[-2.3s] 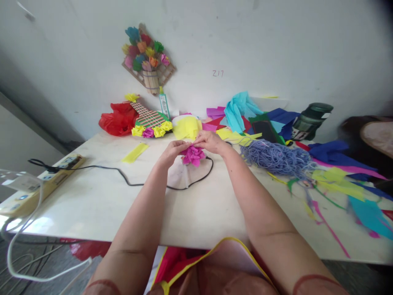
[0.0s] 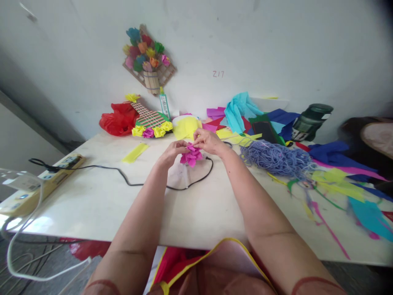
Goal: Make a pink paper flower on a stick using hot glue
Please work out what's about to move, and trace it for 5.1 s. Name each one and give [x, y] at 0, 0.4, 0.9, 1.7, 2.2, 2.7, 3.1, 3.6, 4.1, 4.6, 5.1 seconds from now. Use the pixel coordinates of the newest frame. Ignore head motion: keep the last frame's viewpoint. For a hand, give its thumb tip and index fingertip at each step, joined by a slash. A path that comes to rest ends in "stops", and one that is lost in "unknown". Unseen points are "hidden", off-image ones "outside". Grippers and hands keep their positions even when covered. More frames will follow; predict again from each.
left hand: [190, 151]/[190, 148] [189, 145]/[191, 148] [189, 145]/[186, 151] [202, 146]/[195, 151] [198, 152]/[197, 148] [196, 153]/[195, 148] [193, 155]/[194, 149] [194, 158]/[195, 152] [191, 159]/[194, 154] [192, 156]/[195, 150] [192, 155]/[195, 150]
right hand: [194, 146]/[193, 148] [194, 145]/[193, 147] [192, 145]/[190, 145] [202, 147]/[199, 147] [200, 145]/[198, 147] [198, 145]/[196, 144] [198, 146]/[195, 147] [197, 149]/[197, 151] stops

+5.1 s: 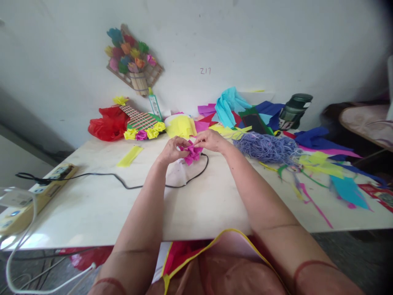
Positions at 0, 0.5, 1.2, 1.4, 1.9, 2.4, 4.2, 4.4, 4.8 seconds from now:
pink paper flower: [192, 152] [191, 151] [189, 149] [189, 148] [187, 148] [187, 148] hidden hidden [178, 143]
white hot glue gun: [182, 162] [182, 162] [182, 162] [182, 162] [182, 162] [182, 162] [180, 158] [184, 155] [201, 132]
right hand: [195, 146]/[193, 147] [193, 145]/[191, 145] [192, 144]/[190, 143] [192, 143]/[190, 140] [191, 142]/[190, 142] [193, 141]/[189, 140] [189, 158]/[184, 151] [190, 155]/[190, 151] [202, 140]/[205, 140]

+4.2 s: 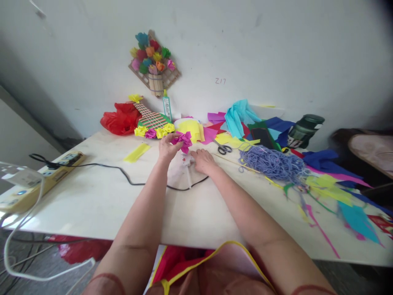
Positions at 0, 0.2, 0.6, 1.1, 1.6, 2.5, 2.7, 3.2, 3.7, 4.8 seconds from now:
pink paper flower: hidden hidden [187, 146] [190, 150] [191, 151] stops
white hot glue gun: [187, 161] [192, 159] [212, 139] [218, 138] stops
right hand: [195, 162]/[191, 154] [196, 160]/[196, 155] [210, 146]/[213, 147] [213, 149]/[217, 149] stops

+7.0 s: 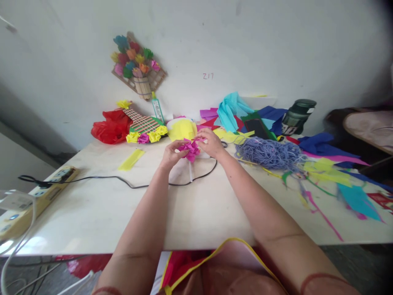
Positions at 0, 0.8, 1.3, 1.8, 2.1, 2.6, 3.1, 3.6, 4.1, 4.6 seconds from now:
left hand: [190, 151]/[189, 144] [194, 153]/[190, 145] [194, 153]/[190, 148] [193, 154]/[191, 148] [194, 154]/[191, 149] [192, 151]/[187, 146] [189, 149]/[184, 144] [190, 149]/[185, 144] [193, 151]/[188, 143] [186, 141]/[189, 143]
right hand: [197, 141]/[193, 140] [196, 145]/[193, 145] [196, 146]/[194, 146] [196, 147]/[194, 146] [197, 146]/[194, 146] [201, 139]/[197, 137] [199, 141]/[199, 142] [196, 141]/[199, 146] stops

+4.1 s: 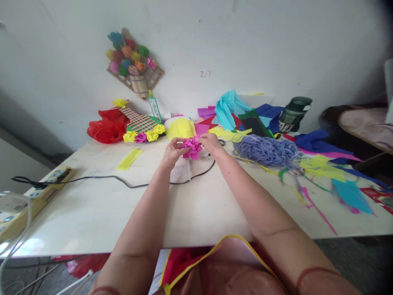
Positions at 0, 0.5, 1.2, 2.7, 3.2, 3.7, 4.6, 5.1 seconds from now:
pink paper flower: [192, 148] [190, 151] [188, 153] [182, 151] [184, 152] [185, 152] [188, 149] [182, 147]
thin wooden stick: [243, 160] [243, 160] [243, 160] [208, 135] [219, 113] [231, 103] [198, 144] [207, 143]
left hand: [191, 149]/[185, 141] [184, 139]/[187, 142] [186, 145]/[184, 150] [180, 143]/[178, 147] [183, 145]/[180, 150] [184, 145]/[180, 150] [183, 144]/[182, 146] [175, 141]/[171, 146]
right hand: [196, 140]/[202, 143] [194, 142]/[199, 145] [187, 142]/[191, 147] [213, 135]/[212, 137] [221, 117]/[218, 118] [230, 106]/[227, 109] [194, 144]/[197, 150] [213, 136]/[221, 146]

